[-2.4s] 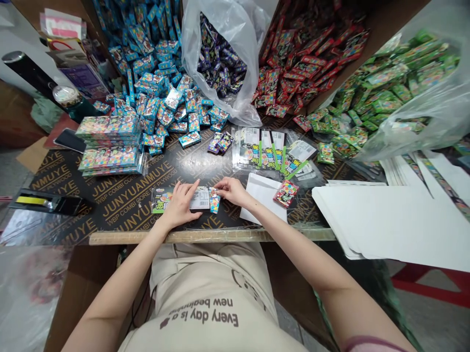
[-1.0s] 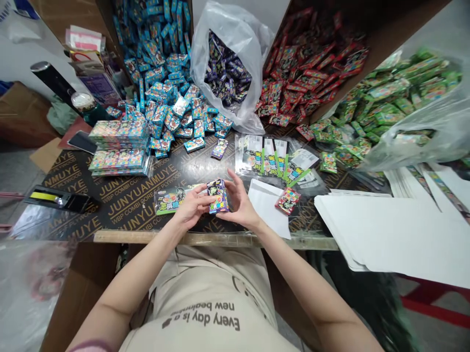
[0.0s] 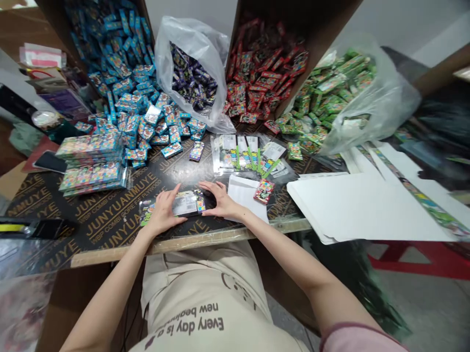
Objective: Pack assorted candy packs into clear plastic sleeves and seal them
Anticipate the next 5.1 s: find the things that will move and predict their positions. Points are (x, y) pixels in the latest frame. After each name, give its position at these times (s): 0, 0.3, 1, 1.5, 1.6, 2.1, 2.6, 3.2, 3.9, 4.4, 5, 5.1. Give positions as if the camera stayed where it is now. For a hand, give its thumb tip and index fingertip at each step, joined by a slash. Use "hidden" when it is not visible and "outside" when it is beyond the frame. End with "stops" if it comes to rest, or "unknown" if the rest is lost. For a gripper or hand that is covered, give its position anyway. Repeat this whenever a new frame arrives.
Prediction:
clear sleeve with printed card: (172, 207) (176, 204) (179, 203) (179, 200) (178, 201) (175, 199) (176, 203) (185, 209) (179, 207) (178, 210) stops
red candy pack: hidden hidden hidden (248, 115) (243, 115) (191, 196) (205, 213) (217, 207) hidden hidden hidden hidden
red candy pack: (272, 126) (272, 126) (270, 123) (257, 116) (253, 118) (215, 187) (227, 185) stops
green candy pack: (295, 151) (295, 151) (295, 151) (295, 151) (295, 151) (295, 151) (295, 151) (295, 151) (298, 150) (227, 213) (211, 203) (218, 198)
left hand: (186, 216)/(180, 183) (192, 211)/(185, 179) (201, 209)/(197, 185) (200, 208)/(197, 184) (200, 208)/(196, 185) (183, 189)/(185, 184) (196, 197)/(194, 184) (195, 221)/(189, 184) (193, 214)/(188, 189) (211, 211)/(208, 193) (200, 206)/(188, 184) (198, 218)/(190, 186)
right hand: (203, 216)/(199, 185) (202, 202)/(200, 183) (264, 122)/(271, 117) (252, 119)/(257, 112) (247, 122)/(250, 116) (201, 195)/(207, 175) (208, 226)/(202, 196) (215, 222)/(213, 191) (288, 155)/(305, 146) (242, 211)/(225, 193) (212, 217)/(210, 190) (217, 210)/(218, 186)

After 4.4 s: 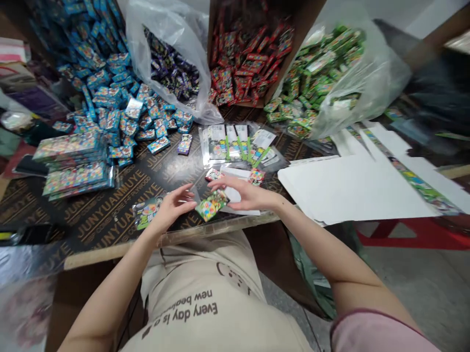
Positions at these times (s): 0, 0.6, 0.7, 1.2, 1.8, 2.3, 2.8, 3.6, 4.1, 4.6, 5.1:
clear sleeve with printed card: (163, 207) (157, 209) (161, 207) (166, 207) (182, 206) (177, 207) (178, 204) (176, 199) (166, 195) stops
green candy pack: (211, 205) (195, 198) (203, 191) (194, 199) (178, 182) hidden hidden hidden hidden hidden hidden
white label sheet: (241, 191) (241, 191) (241, 191) (241, 191) (241, 191) (241, 191) (241, 191) (236, 192) (223, 186) (206, 191) (204, 198)
left hand: (196, 205)/(194, 187) (185, 201)/(173, 180) (187, 213)/(176, 181) (185, 217)/(174, 179) (168, 185)/(174, 189) (169, 180)/(168, 175) (177, 180)/(172, 178) (155, 180)/(156, 178) (194, 184)/(203, 189) (197, 195)/(187, 178) (194, 199)/(191, 198)
right hand: (227, 203)/(209, 185) (199, 210)/(193, 184) (204, 203)/(203, 179) (200, 213)/(197, 180) (188, 173)/(194, 161) (185, 174)/(190, 166) (182, 174)/(187, 175) (242, 175)/(243, 170) (225, 196)/(226, 199) (220, 198)/(224, 177) (223, 195)/(222, 199)

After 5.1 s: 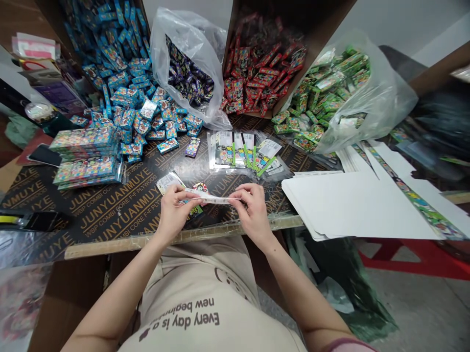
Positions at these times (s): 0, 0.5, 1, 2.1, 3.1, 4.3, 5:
clear sleeve with printed card: (176, 190) (176, 190) (176, 190) (182, 201) (185, 201) (184, 196) (176, 207)
white label sheet: (211, 198) (204, 224) (203, 224) (232, 200) (197, 207) stops
left hand: (201, 198)/(199, 197) (198, 204)/(193, 206) (199, 206)/(193, 207) (196, 174)/(192, 166) (187, 187)/(187, 185) (166, 197)/(154, 178) (176, 193)/(176, 194)
right hand: (230, 197)/(229, 201) (230, 203)/(224, 203) (220, 203)/(218, 184) (241, 193)/(260, 172) (182, 174)/(194, 139) (193, 190)/(203, 150) (192, 187)/(191, 167)

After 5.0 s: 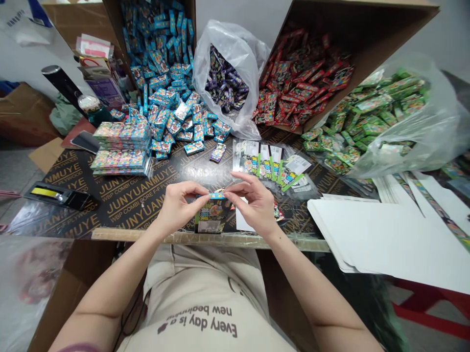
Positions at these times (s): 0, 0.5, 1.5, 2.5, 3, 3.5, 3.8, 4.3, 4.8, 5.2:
clear sleeve with printed card: (212, 210) (215, 215) (214, 212) (208, 211) (213, 211) (112, 159) (122, 155) stops
red candy pack: (219, 191) (219, 191) (219, 191) hidden hidden (216, 199) (222, 198) (229, 200) stops
clear sleeve with printed card: (247, 157) (247, 157) (247, 157) (247, 157) (247, 157) (247, 157) (247, 157) (246, 154) (241, 156) (203, 196)
left hand: (210, 196)/(209, 197) (214, 203)/(210, 205) (212, 205)/(209, 207) (212, 208)/(211, 204) (215, 205)/(209, 192) (129, 169)/(135, 161) (129, 171)/(134, 159) (183, 196)/(183, 179) (183, 203)/(186, 187) (197, 205)/(204, 195)
right hand: (226, 194)/(230, 173) (230, 201)/(237, 178) (232, 204)/(230, 191) (212, 195)/(215, 201) (223, 185)/(226, 178) (215, 209)/(214, 202) (215, 214)/(213, 207) (230, 171)/(247, 155) (240, 169)/(238, 164) (230, 186)/(219, 175)

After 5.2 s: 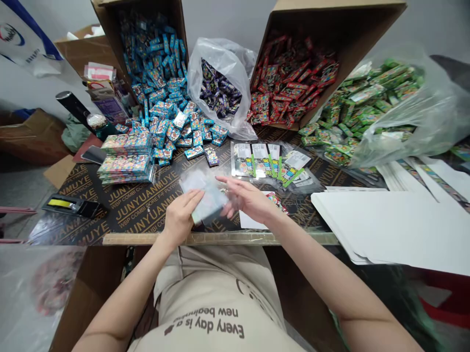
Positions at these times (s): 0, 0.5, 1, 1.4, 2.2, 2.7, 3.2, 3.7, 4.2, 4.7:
clear sleeve with printed card: (203, 194) (216, 244) (218, 236) (212, 226) (221, 219) (224, 193) (225, 198) (219, 197) (218, 198) (219, 206)
left hand: (199, 204)/(205, 194) (218, 223)/(219, 229) (217, 235)/(225, 231) (210, 222)/(216, 220) (212, 212)/(209, 218) (217, 215)/(215, 209) (219, 199)/(218, 192) (210, 187)/(209, 176) (214, 202)/(220, 201) (218, 202)/(216, 198)
right hand: (228, 182)/(218, 174) (212, 213)/(223, 209) (222, 226)/(217, 216) (224, 203)/(230, 181) (220, 198)/(220, 201) (225, 206)/(223, 199) (233, 177)/(234, 178) (234, 180)/(229, 177) (233, 194)/(227, 192) (228, 200)/(225, 197)

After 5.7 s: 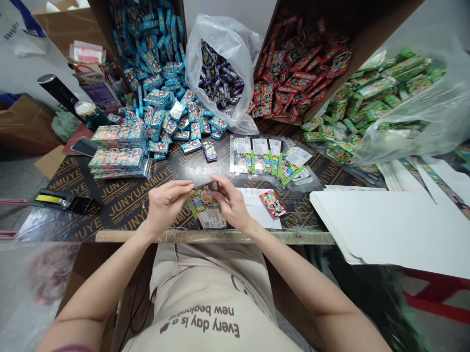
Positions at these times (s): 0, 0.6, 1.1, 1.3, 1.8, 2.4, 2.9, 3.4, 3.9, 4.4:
clear sleeve with printed card: (206, 205) (181, 207) (176, 206) (176, 207) (177, 209) (181, 209) (178, 201) (173, 207) stops
blue candy pack: (191, 147) (189, 145) (200, 181) (218, 200) (210, 210) (212, 210) hidden hidden hidden hidden
purple candy pack: (209, 151) (209, 151) (209, 151) (209, 151) (209, 151) (209, 151) (209, 150) (201, 180) (216, 200) (212, 217)
left hand: (192, 191)/(197, 189) (151, 202)/(147, 200) (194, 223)/(204, 201) (198, 223)/(208, 199) (200, 220)/(206, 190) (202, 221)/(206, 188) (199, 210)/(197, 178) (186, 183)/(180, 171) (213, 208)/(210, 200) (208, 213)/(209, 213)
right hand: (213, 192)/(208, 175) (184, 150)/(196, 137) (200, 192)/(206, 160) (217, 210)/(220, 181) (213, 222)/(206, 195) (214, 221)/(203, 189) (206, 169)/(212, 150) (207, 171)/(201, 174) (220, 198)/(217, 190) (214, 209)/(211, 211)

